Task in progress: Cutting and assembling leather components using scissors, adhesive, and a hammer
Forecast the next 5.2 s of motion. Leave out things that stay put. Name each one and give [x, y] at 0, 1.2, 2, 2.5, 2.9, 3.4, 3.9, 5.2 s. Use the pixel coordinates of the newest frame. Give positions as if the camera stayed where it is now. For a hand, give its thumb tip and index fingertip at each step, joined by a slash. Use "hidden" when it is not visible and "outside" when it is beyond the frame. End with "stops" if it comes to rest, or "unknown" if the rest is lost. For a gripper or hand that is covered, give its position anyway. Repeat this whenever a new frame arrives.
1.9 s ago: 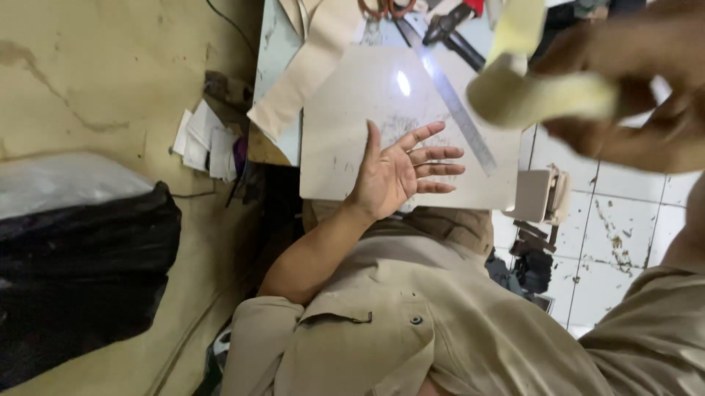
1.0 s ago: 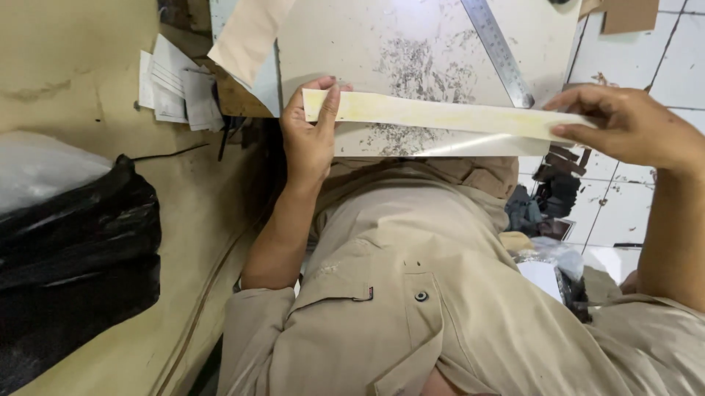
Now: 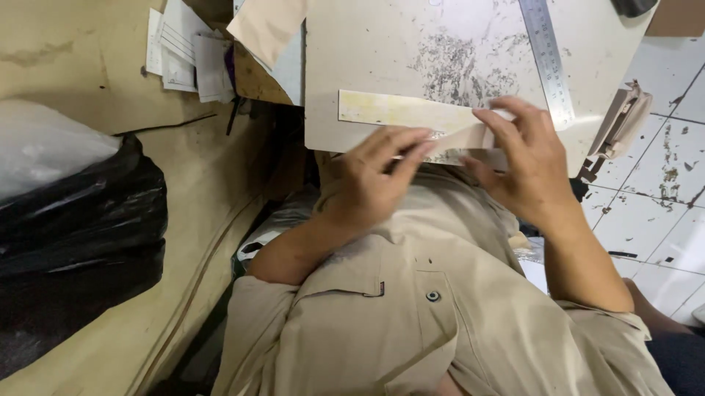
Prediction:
beige leather strip: [424, 116] [400, 113] [394, 112] [396, 108] [399, 106] [413, 105] [419, 106] [452, 94]
left hand: [429, 147]/[426, 133] [356, 96]/[352, 88] [352, 92]/[344, 84] [351, 93]/[344, 82] [350, 91]/[343, 78] [354, 95]/[345, 78] [354, 98]/[346, 80] [430, 96]/[415, 65]
right hand: [464, 154]/[479, 107] [468, 141]/[468, 111] [461, 137]/[461, 112] [465, 133]/[462, 108] [467, 135]/[463, 107] [473, 117]/[479, 109] [476, 120]/[482, 113] [478, 84]/[491, 58]

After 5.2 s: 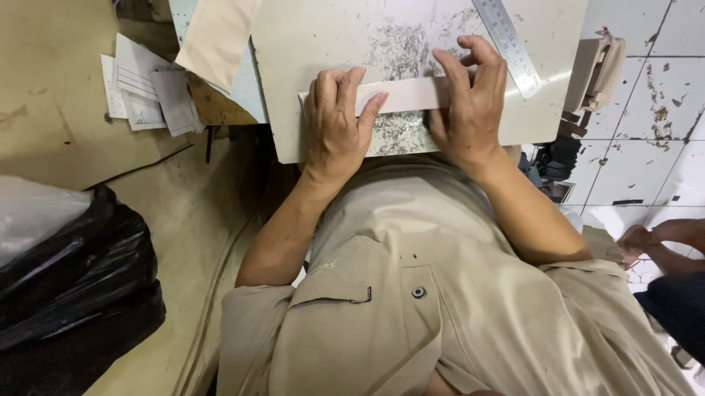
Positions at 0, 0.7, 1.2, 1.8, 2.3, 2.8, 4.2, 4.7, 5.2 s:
beige leather strip: [394, 96] [391, 99] [370, 101] stops
dark-handled hammer: hidden hidden hidden hidden hidden hidden hidden outside [495, 112]
left hand: [383, 95]/[361, 68] [378, 97]/[363, 72] [401, 134]/[387, 89] [412, 166]/[397, 94] [431, 166]/[413, 94] [373, 174]/[323, 105] [383, 145]/[357, 103] [456, 163]/[447, 106] [457, 161]/[435, 107]
right hand: [432, 73]/[436, 46] [442, 99]/[434, 58] [420, 136]/[426, 81] [423, 144]/[433, 83] [422, 151]/[435, 83] [432, 147]/[462, 74] outside [539, 4]/outside [499, 122]/[500, 83]

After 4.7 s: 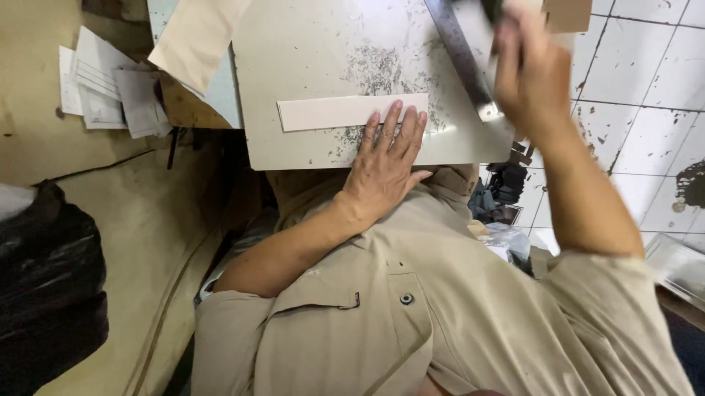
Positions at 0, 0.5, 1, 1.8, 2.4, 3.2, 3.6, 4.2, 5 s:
dark-handled hammer: [501, 24] [468, 120] [457, 126] [373, 127] [298, 126] [384, 110] [424, 110] [469, 118] [420, 133]
left hand: [429, 171]/[422, 117] [431, 170]/[411, 117] [412, 165]/[389, 114] [333, 158]/[285, 121] [335, 173]/[309, 149] [382, 164]/[344, 120] [415, 171]/[386, 119] [436, 181]/[421, 129] [413, 181]/[394, 150]
right hand: [502, 31]/[500, 4] [469, 132]/[470, 97] [459, 140]/[456, 105] [381, 137]/[360, 109] [303, 138]/[281, 109] [384, 121]/[370, 88] [424, 120]/[414, 93] [466, 130]/[462, 98] [420, 145]/[409, 113]

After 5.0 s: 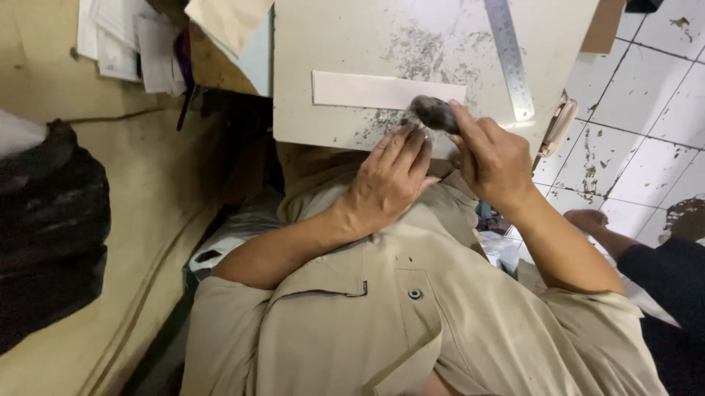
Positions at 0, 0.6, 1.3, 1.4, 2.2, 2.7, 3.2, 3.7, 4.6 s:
dark-handled hammer: [458, 123] [363, 108] [437, 87] [462, 90] [538, 115] [496, 112] [446, 86] [471, 80] [549, 104]
left hand: [440, 173]/[428, 138] [411, 162]/[399, 134] [413, 154]/[391, 106] [422, 150]/[402, 102] [460, 160]/[458, 107] [407, 153]/[396, 103] [423, 150]/[412, 130] [426, 140]/[420, 105] [459, 137]/[458, 99]
right hand: [456, 136]/[451, 101] [381, 111]/[362, 80] [439, 98]/[429, 69] [457, 103]/[451, 72] [514, 130]/[514, 98] [480, 126]/[475, 95] [410, 105]/[396, 71] [441, 96]/[434, 63] [514, 118]/[517, 84]

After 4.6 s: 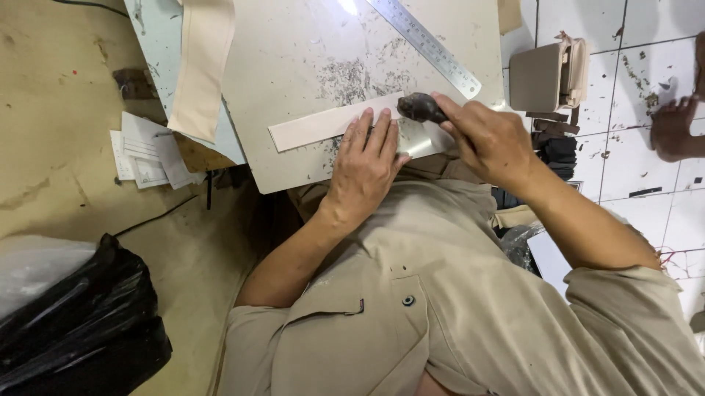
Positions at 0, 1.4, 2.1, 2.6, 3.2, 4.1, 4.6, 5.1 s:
beige leather strip: [337, 121] [382, 107] [363, 86] [356, 100] [347, 113] [328, 93] [323, 80] [335, 99]
dark-handled hammer: [447, 114] outside stops
left hand: [410, 153]/[395, 122] [367, 133]/[361, 125] [279, 96]/[284, 92] [312, 94]/[290, 81] [356, 124]/[339, 96] [279, 27]/[264, 23] [335, 91]/[313, 54] [218, 168]/[233, 178]
right hand: [445, 124]/[435, 95] [410, 67]/[413, 81] [445, 67]/[446, 64] [435, 100]/[438, 95] [361, 132]/[366, 141] [380, 145]/[388, 157] [355, 144]/[339, 118] [365, 136]/[352, 122]

